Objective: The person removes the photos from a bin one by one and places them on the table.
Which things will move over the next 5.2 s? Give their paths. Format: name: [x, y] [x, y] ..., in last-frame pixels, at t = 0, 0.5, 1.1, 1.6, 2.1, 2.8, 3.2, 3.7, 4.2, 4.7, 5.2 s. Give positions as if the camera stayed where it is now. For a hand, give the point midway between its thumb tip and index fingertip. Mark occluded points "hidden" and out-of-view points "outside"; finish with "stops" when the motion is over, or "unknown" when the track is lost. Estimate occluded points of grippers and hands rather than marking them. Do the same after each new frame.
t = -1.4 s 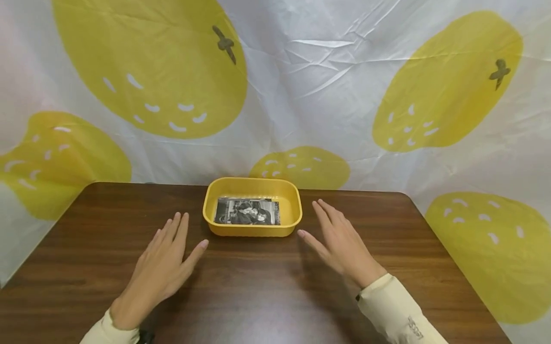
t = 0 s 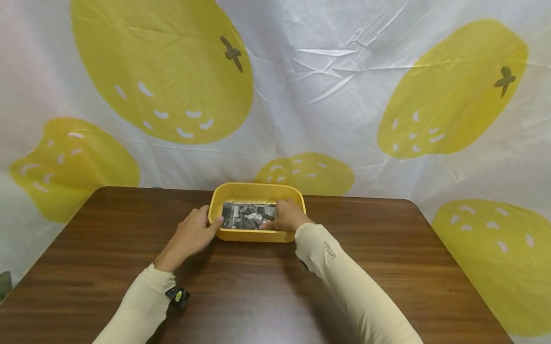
black-and-white photo of people in dark clothes huddled together: [251, 217] [251, 217] [256, 216] [265, 212] [271, 210] [262, 255] [256, 273] stops
right hand: [272, 222] [274, 224] [279, 205] [284, 196] [294, 196] [287, 234] [282, 253] [282, 256] [281, 257] [280, 253] [277, 218]

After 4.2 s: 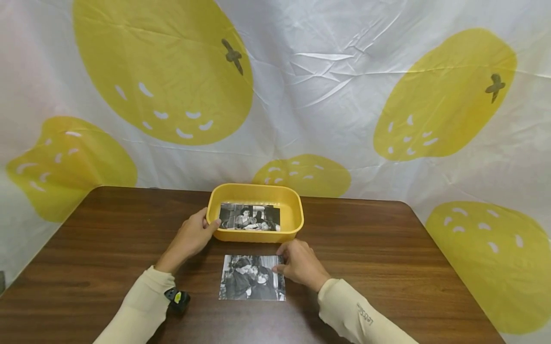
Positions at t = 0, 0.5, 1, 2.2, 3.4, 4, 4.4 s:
black-and-white photo of a woman beside a reclining person: [250, 218] [250, 218] [250, 218] [248, 217] [254, 213] [271, 203] [289, 208]
right hand: [279, 258] [277, 254] [275, 218] [270, 218] [279, 196] [292, 189] [311, 193]

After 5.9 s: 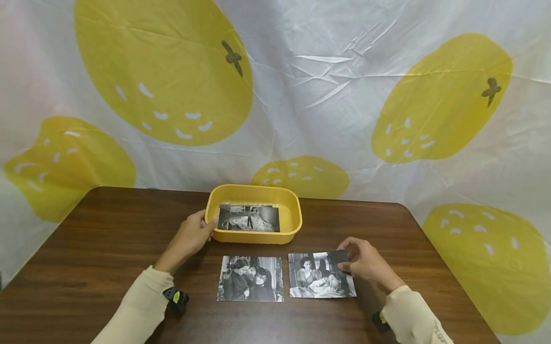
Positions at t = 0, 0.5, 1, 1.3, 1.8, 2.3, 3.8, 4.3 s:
right hand: [338, 255] [336, 260] [336, 261] [333, 251] [312, 210] [276, 205] [276, 208] [278, 198]

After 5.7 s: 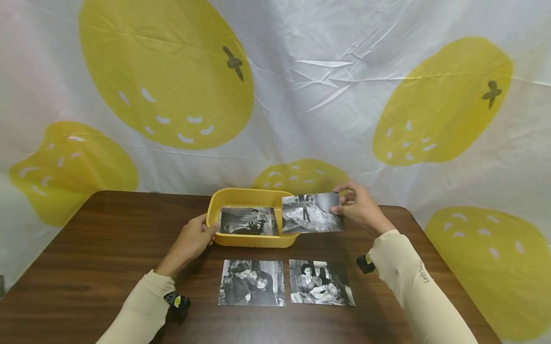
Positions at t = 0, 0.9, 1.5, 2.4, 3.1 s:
black-and-white photo of a figure in a wide gown: [313, 213] [375, 263] [387, 281] [387, 283] [377, 284]
right hand: [332, 199] [388, 247] [401, 264] [400, 267] [338, 211]

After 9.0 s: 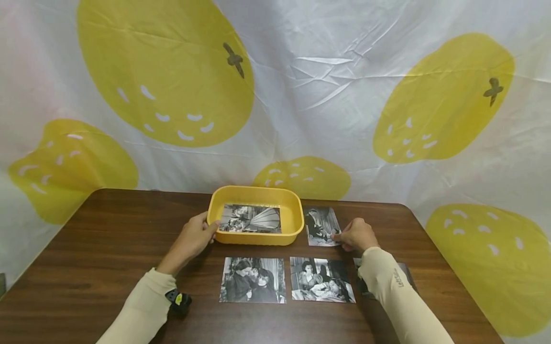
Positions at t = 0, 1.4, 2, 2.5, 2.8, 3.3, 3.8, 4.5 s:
black-and-white photo of a figure in a pleated skirt: [251, 219] [251, 219] [250, 219] [251, 217] [252, 217] [257, 215] [258, 211] [294, 197]
right hand: [337, 235] [289, 201] [267, 215] [267, 215] [269, 213] [277, 204] [278, 198] [313, 188]

